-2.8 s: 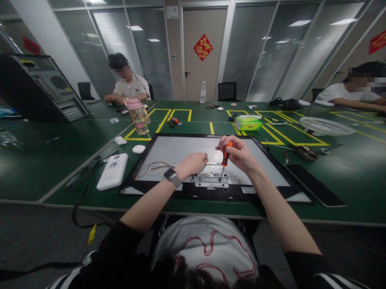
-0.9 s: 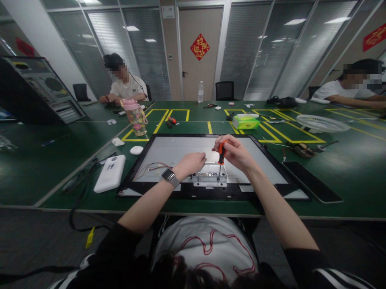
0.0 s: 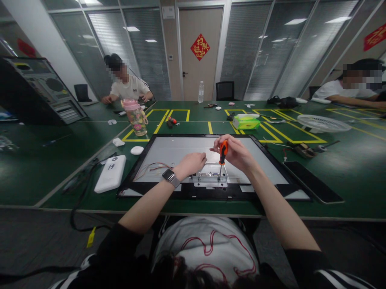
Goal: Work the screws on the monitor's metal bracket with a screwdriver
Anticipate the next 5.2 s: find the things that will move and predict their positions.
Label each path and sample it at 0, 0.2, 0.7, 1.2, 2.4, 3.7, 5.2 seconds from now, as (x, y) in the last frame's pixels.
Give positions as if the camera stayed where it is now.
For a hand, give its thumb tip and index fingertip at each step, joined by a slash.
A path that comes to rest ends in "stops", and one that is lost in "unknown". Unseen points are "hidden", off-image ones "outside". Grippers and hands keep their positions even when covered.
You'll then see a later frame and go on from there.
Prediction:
orange and black screwdriver: (223, 156) (222, 156) (222, 157) (222, 156) (217, 156) (209, 159) (210, 157)
right hand: (226, 142)/(222, 144) (225, 146)/(220, 143) (226, 145)/(219, 142) (227, 143)/(219, 141) (218, 151)/(210, 141) (215, 152)/(210, 149) (218, 146)/(212, 143)

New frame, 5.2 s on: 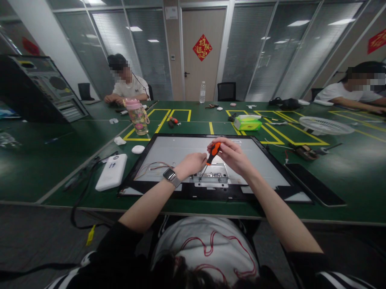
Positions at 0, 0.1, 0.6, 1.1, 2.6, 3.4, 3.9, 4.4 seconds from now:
orange and black screwdriver: (211, 157) (211, 157) (212, 156) (211, 157) (227, 145) stops
left hand: (206, 160)/(205, 163) (206, 160)/(204, 163) (206, 159)/(205, 162) (206, 160)/(205, 163) (199, 180)/(201, 183) (197, 174)/(199, 176) (198, 176)/(204, 177) (199, 179)/(202, 182)
right hand: (220, 146)/(213, 143) (218, 148)/(214, 145) (221, 143)/(213, 138) (218, 147)/(212, 139) (233, 136)/(237, 136) stops

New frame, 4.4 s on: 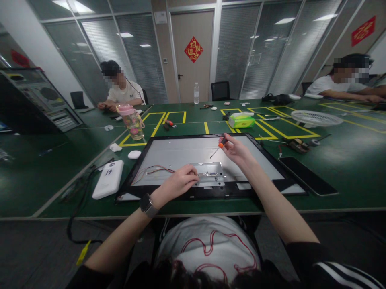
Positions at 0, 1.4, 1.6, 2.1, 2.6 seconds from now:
orange and black screwdriver: (220, 145) (215, 148) (209, 152) (205, 155) (200, 157)
left hand: (196, 180)/(199, 183) (193, 179)/(196, 182) (193, 167)/(196, 169) (197, 156)/(197, 159) (198, 157)/(200, 161)
right hand: (224, 136)/(227, 135) (219, 135)/(220, 129) (212, 142)/(214, 133) (206, 148)/(207, 138) (201, 153)/(199, 142)

